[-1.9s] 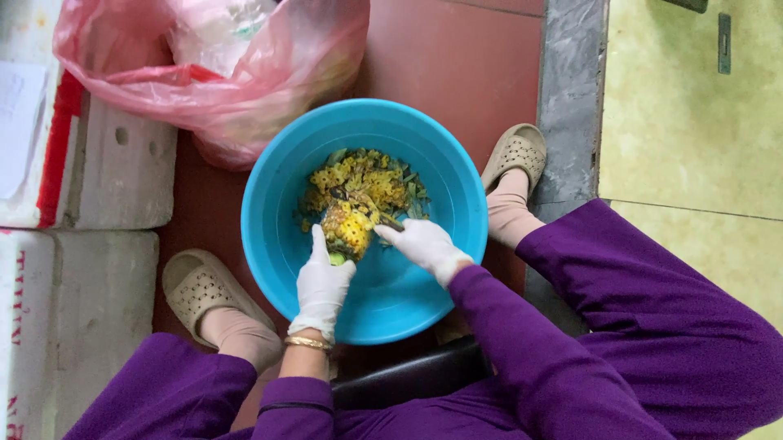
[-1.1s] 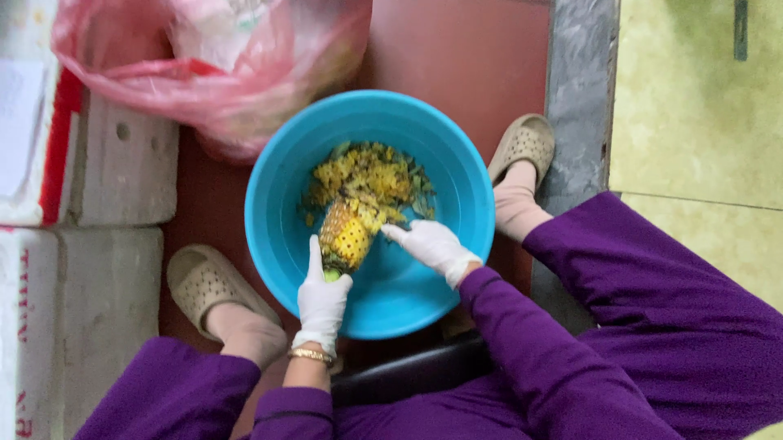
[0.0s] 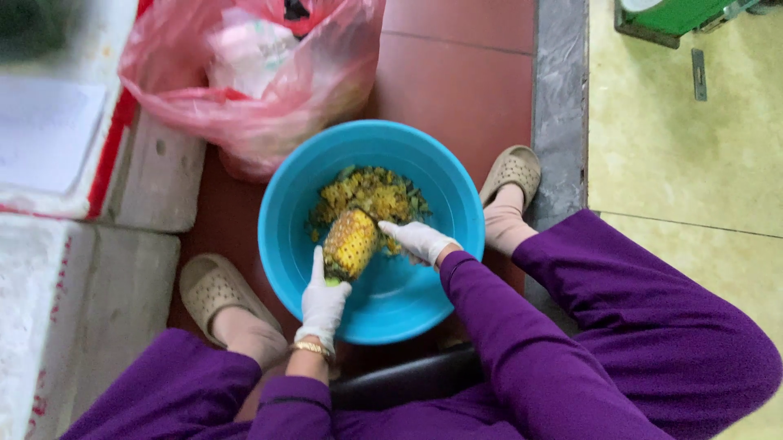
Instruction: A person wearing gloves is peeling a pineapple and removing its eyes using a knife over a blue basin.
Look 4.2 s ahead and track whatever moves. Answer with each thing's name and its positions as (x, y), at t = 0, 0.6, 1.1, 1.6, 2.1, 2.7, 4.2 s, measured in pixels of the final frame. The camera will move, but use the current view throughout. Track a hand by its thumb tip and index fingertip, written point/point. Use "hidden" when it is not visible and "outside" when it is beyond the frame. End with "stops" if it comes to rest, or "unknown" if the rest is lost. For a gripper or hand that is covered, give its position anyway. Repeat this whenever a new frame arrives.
dark-bladed knife: (380, 221) (370, 248) (369, 236) (364, 232) (373, 223) (369, 259) (368, 214)
left hand: (348, 287)/(319, 248) (350, 275)/(319, 247) (351, 274)/(319, 247) (351, 275)/(319, 248) (351, 277)/(321, 250) (349, 270)/(319, 251) (345, 276)/(315, 253)
right hand: (379, 220)/(402, 255) (383, 266)/(413, 274) (380, 251)/(411, 257) (366, 242)/(398, 247) (360, 225)/(396, 236) (384, 275)/(412, 276) (368, 223)/(401, 233)

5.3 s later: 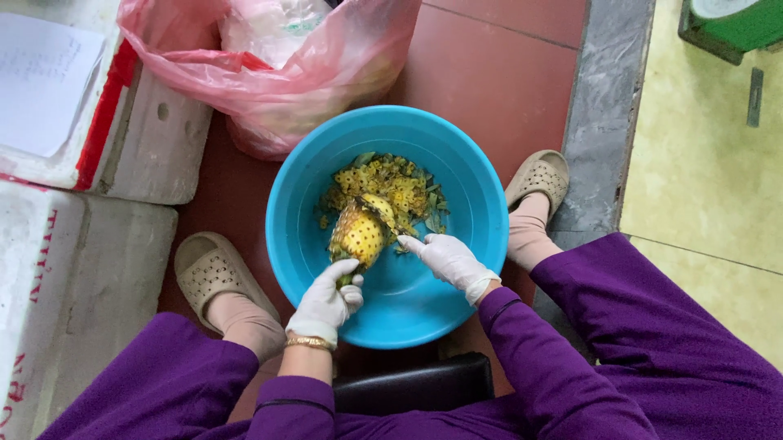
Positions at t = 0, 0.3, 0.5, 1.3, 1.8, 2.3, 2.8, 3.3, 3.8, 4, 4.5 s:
dark-bladed knife: (390, 224) (386, 256) (387, 257) (383, 254) (371, 217) (373, 214) (382, 208) (374, 253) (361, 234) (363, 236) (368, 215)
left hand: (360, 261)/(358, 262) (363, 262)/(316, 247) (366, 266)/(315, 246) (360, 268)/(317, 244) (360, 275)/(319, 243) (356, 284)/(319, 249) (357, 284)/(318, 244) (360, 266)/(324, 244) stops
right hand: (402, 237)/(423, 252) (405, 279)/(434, 281) (407, 279)/(434, 281) (398, 276)/(425, 282) (374, 232)/(402, 242) (371, 218)/(400, 234) (383, 208)/(402, 243) (387, 272)/(417, 279) (366, 255)/(399, 261) (374, 254)/(404, 259) (373, 231)/(404, 241)

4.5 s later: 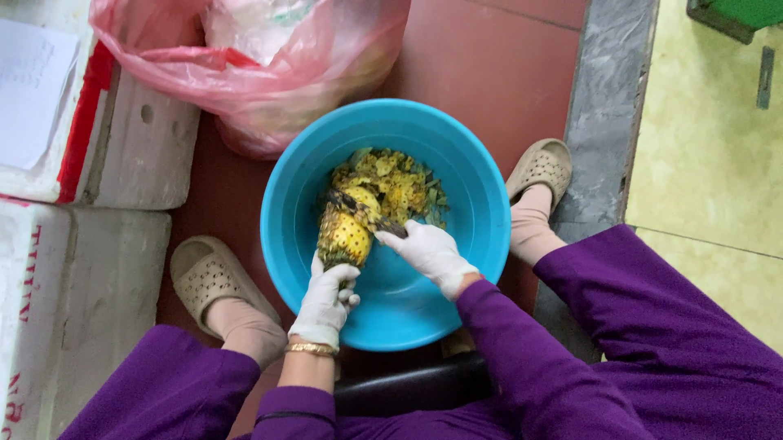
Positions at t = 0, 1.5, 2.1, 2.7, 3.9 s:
dark-bladed knife: (367, 214) (375, 252) (375, 228) (378, 213) (366, 235)
left hand: (362, 270)/(323, 245) (354, 271)/(313, 229) (355, 273)/(314, 232) (351, 286)/(315, 239) (354, 272)/(312, 236)
right hand: (373, 231)/(406, 239) (393, 271)/(425, 277) (384, 248)/(417, 244) (381, 216)/(409, 248) (377, 257)/(411, 263)

